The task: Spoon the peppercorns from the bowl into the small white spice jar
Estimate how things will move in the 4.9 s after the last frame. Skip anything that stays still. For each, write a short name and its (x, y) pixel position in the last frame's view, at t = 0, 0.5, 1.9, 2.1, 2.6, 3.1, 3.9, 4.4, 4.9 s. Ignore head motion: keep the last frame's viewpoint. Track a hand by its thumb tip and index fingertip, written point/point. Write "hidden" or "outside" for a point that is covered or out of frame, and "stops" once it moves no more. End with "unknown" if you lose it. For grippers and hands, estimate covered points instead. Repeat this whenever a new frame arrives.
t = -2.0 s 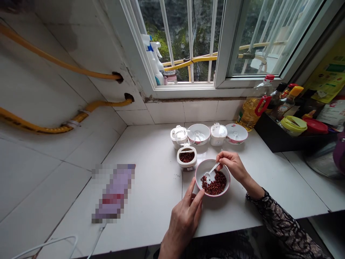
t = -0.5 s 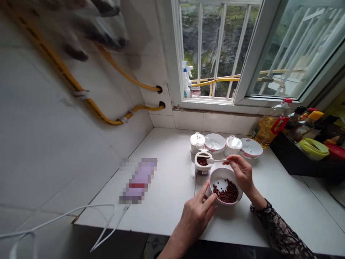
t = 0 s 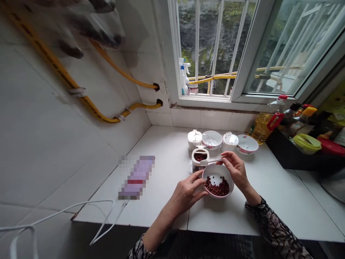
small white plastic spoon: (211, 161) (213, 176) (216, 175) (217, 174) (211, 155) (220, 166) (217, 173) (217, 175) (214, 178)
right hand: (223, 158)/(222, 156) (217, 169)/(215, 173) (222, 166)/(219, 170) (223, 166)/(220, 168) (222, 154)/(220, 155) (228, 159)/(224, 161) (224, 165)/(221, 166) (223, 167)/(220, 168) (219, 170)/(216, 172)

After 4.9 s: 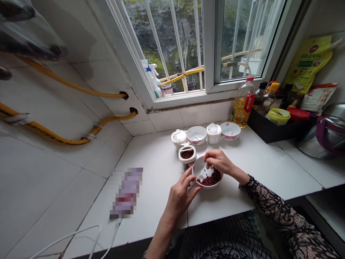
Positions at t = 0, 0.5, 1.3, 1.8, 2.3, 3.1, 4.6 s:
small white plastic spoon: (204, 169) (204, 168) (197, 148) (207, 159) (205, 166) (206, 165) (204, 171)
right hand: (207, 161)/(205, 163) (209, 159)/(206, 160) (207, 146)/(205, 146) (212, 152)/(209, 155) (210, 156)/(208, 158) (210, 156)/(208, 157) (207, 162)/(204, 167)

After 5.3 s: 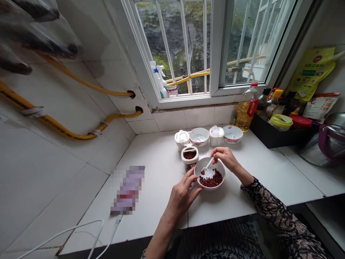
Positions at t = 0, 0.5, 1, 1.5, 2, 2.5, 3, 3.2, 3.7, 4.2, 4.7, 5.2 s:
small white plastic spoon: (208, 166) (199, 150) (206, 163) (208, 166) (205, 158) (202, 152) (205, 174) (206, 170) (207, 166) (197, 151) (195, 154) (195, 153)
right hand: (214, 156)/(211, 157) (206, 148)/(204, 149) (212, 157)/(208, 160) (212, 159)/(210, 161) (212, 150)/(211, 151) (212, 149)/(208, 152) (209, 165)/(205, 170) (211, 161)/(208, 164) (214, 157)/(210, 157) (207, 149)/(203, 152) (202, 153)/(198, 156) (204, 153)/(197, 155)

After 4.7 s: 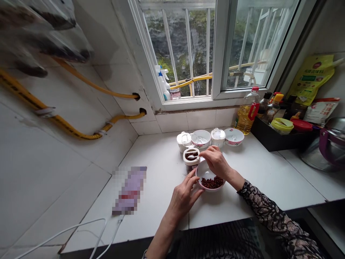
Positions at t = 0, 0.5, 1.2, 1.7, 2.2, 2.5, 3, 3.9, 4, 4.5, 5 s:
small white plastic spoon: (196, 156) (197, 154) (207, 176) (210, 168) (209, 167) (203, 152) (210, 159) (209, 168) (209, 168) (209, 167) (197, 155)
right hand: (203, 155)/(199, 158) (205, 155)/(199, 157) (211, 167)/(208, 170) (215, 159)/(212, 161) (215, 158)/(213, 159) (212, 148)/(210, 149) (217, 152)/(213, 155) (216, 158)/(212, 159) (215, 158)/(212, 160) (216, 157)/(213, 159) (206, 153)/(202, 155)

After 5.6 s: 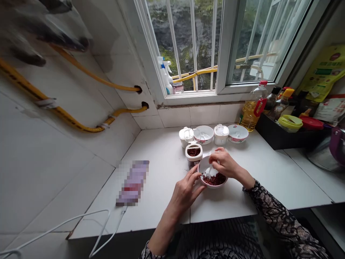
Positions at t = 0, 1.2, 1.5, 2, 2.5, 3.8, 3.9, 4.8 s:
small white plastic spoon: (210, 168) (203, 147) (204, 148) (208, 171) (211, 164) (212, 160) (209, 166) (213, 164)
right hand: (212, 161)/(210, 166) (212, 144)/(210, 145) (214, 147)/(210, 150) (212, 163)/(209, 167) (218, 155)/(214, 156) (216, 155)/(212, 159) (214, 160)/(211, 164) (219, 155)/(215, 156)

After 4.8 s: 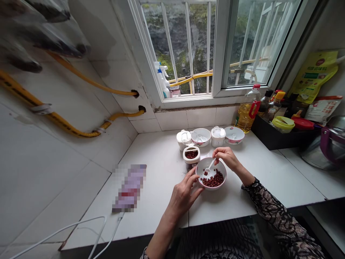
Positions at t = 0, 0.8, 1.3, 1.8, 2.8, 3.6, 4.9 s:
small white plastic spoon: (210, 165) (200, 151) (211, 160) (207, 170) (210, 165) (199, 152) (210, 166)
right hand: (216, 156)/(213, 158) (209, 149)/(206, 151) (215, 155)/(212, 158) (212, 160)/(210, 163) (215, 157)/(213, 159) (208, 150)/(205, 153) (216, 157)/(213, 158)

